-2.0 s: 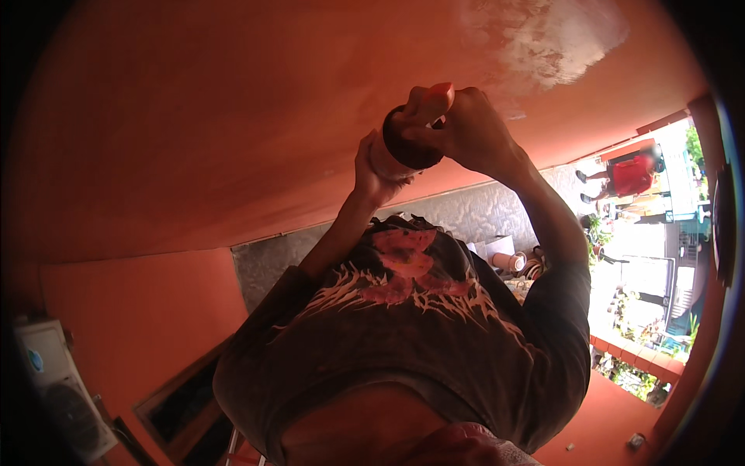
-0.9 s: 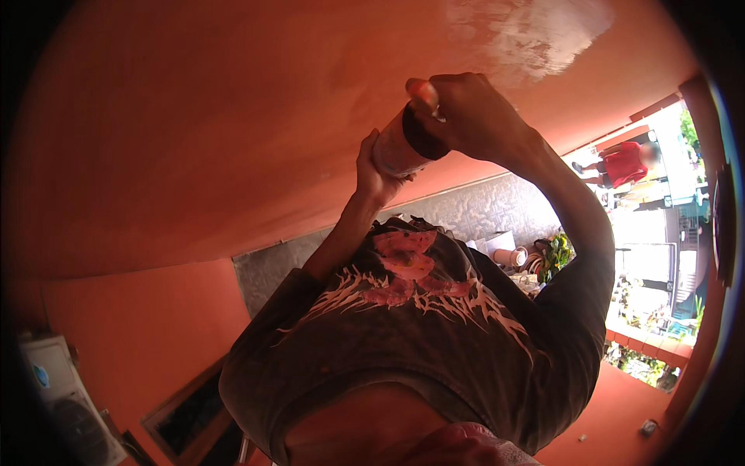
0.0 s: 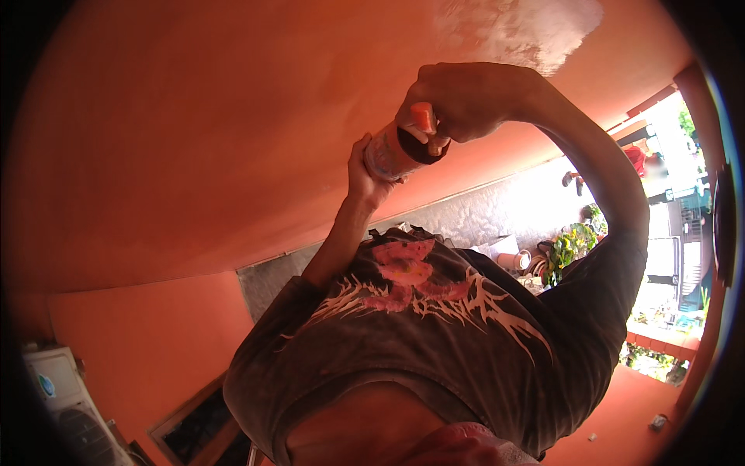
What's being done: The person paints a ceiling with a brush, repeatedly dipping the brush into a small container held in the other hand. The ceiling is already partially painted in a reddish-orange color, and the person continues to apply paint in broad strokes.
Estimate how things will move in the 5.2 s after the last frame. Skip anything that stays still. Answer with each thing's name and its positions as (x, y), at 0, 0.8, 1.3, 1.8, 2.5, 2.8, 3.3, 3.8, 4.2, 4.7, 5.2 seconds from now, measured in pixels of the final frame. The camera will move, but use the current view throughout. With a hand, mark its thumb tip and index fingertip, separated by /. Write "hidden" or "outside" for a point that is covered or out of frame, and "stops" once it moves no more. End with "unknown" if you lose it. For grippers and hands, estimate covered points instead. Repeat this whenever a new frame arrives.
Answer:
small plastic paint cup: (403, 148) (398, 141) (392, 130) (388, 124) (370, 133) (360, 134) (362, 138) (362, 135) (369, 138) (371, 136) (375, 137)
wide paintbrush with orange-tipped handle: (427, 128) (428, 100) (481, 80) (524, 36) outside (630, 3) outside outside hidden outside outside
left hand: (362, 132)/(395, 132) (362, 130)/(397, 130) (357, 124)/(399, 121) (347, 126)/(397, 114) (343, 139)/(385, 124) (336, 141)/(378, 126) (338, 144)/(381, 131) (342, 141)/(385, 132) (344, 142)/(386, 132) (345, 141)/(389, 130) (346, 140)/(392, 130)
right hand: (433, 126)/(421, 120) (419, 102)/(417, 87) (495, 63)/(494, 67) (550, 48)/(540, 35) outside outside outside outside unknown

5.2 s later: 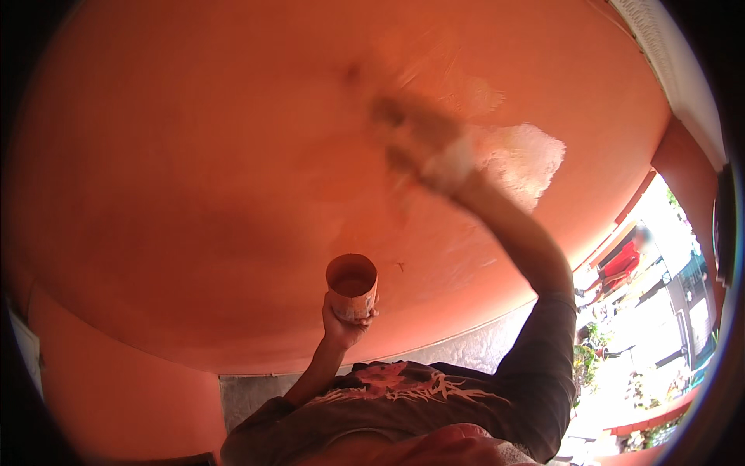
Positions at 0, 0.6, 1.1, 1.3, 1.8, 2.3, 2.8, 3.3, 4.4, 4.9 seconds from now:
wide paintbrush with orange-tipped handle: (388, 125) (507, 46) (568, 5) (419, 52) (566, 78) (469, 100) (348, 180) (370, 171) (572, 70) (255, 213)
right hand: (389, 143)/(368, 126) (502, 55)/(500, 35) (516, 2)/outside (423, 75)/(413, 68) (549, 71)/(548, 59) (468, 99)/(462, 94) (340, 182)/(333, 176) (366, 180)/(355, 164) (573, 64)/(575, 61) (245, 228)/(254, 210)

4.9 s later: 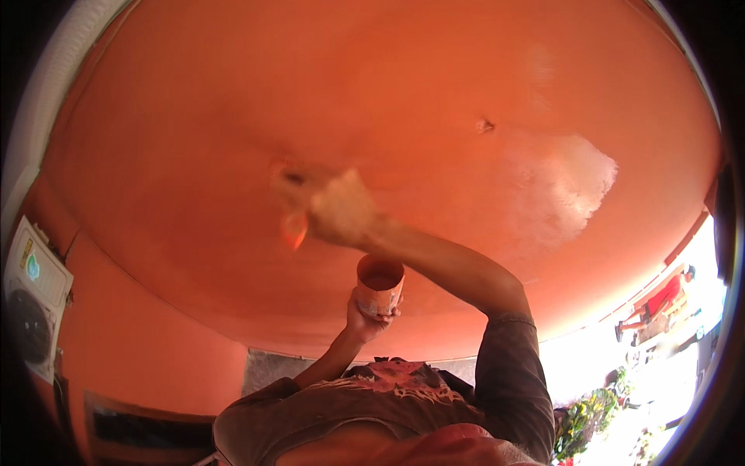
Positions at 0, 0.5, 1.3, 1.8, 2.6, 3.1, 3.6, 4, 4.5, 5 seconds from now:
small plastic paint cup: (380, 285) (384, 284) (386, 284) (384, 286) (370, 288) (370, 283) (363, 284) (370, 283) stops
wide paintbrush with orange-tipped handle: (290, 196) (501, 47) (424, 50) (627, 24) (657, 75) (544, 82) (475, 149) (639, 145) (640, 166) (557, 119)
right hand: (279, 208)/(289, 193) (495, 68)/(494, 57) (438, 64)/(417, 46) (615, 18)/(609, 12) (645, 57)/(646, 58) (544, 76)/(541, 73) (474, 159)/(470, 140) (635, 137)/(636, 133) (636, 153)/(635, 153) (556, 113)/(553, 115)

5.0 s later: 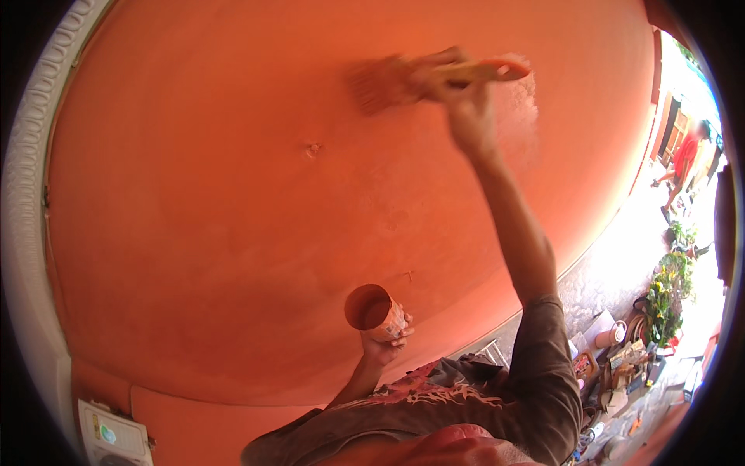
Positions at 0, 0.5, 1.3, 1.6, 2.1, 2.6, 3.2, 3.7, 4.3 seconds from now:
small plastic paint cup: (375, 312) (374, 313) (382, 309) (386, 308) (388, 308) (386, 311) (393, 313) (396, 312) (398, 309)
wide paintbrush with orange-tipped handle: (427, 78) (396, 142) (431, 112) (587, 59) (561, 59) (411, 148) (465, 106) (537, 25) (395, 259)
right hand: (421, 74)/(421, 77) (393, 143)/(379, 134) (427, 124)/(420, 112) (573, 48)/(576, 45) (560, 56)/(564, 49) (404, 141)/(402, 134) (461, 101)/(458, 98) (525, 18)/(530, 11) (389, 266)/(382, 253)

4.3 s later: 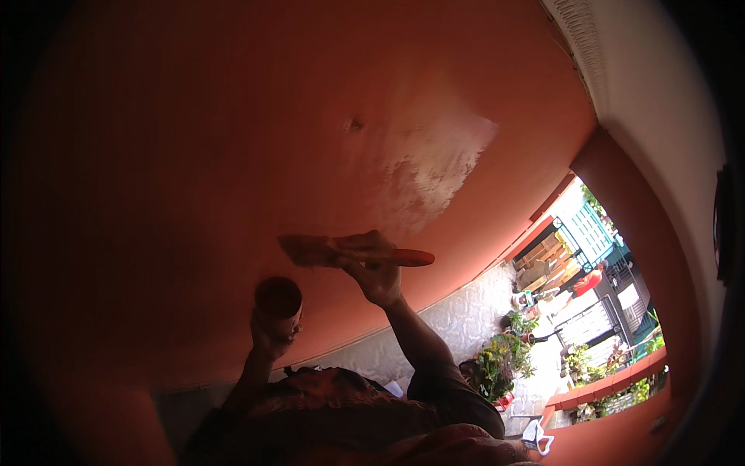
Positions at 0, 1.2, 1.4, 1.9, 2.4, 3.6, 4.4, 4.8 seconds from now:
small plastic paint cup: (277, 306) (263, 300) (271, 299) (262, 296) (255, 300) (261, 302) (266, 303) (276, 308)
wide paintbrush with orange-tipped handle: (346, 253) (289, 270) (284, 277) (262, 270) (243, 285) (252, 277) (243, 284) (269, 294)
left hand: (254, 303)/(289, 301) (233, 300)/(266, 291) (237, 300)/(267, 291) (226, 301)/(258, 285) (216, 301)/(248, 285) (221, 305)/(249, 291) (225, 305)/(252, 293) (233, 304)/(260, 298)
right hand: (337, 257)/(335, 243) (287, 275)/(284, 268) (277, 286)/(277, 282) (256, 283)/(256, 279) (241, 300)/(240, 290) (249, 288)/(251, 276) (250, 294)/(246, 294) (274, 293)/(266, 297)

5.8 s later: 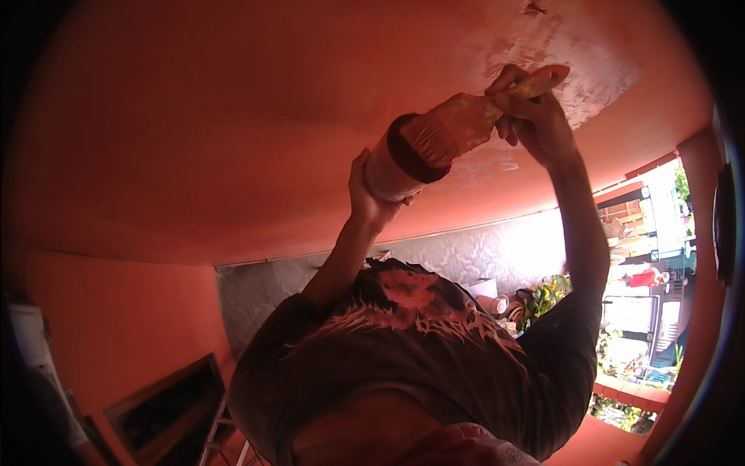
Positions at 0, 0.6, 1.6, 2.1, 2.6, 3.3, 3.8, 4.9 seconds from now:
small plastic paint cup: (405, 158) (409, 148) (395, 145) (396, 146) (394, 149) (384, 145) (375, 147) (378, 147)
wide paintbrush with orange-tipped handle: (489, 108) (473, 135) hidden hidden hidden hidden hidden hidden
right hand: (495, 96)/(493, 97) (495, 128)/(490, 126) unknown

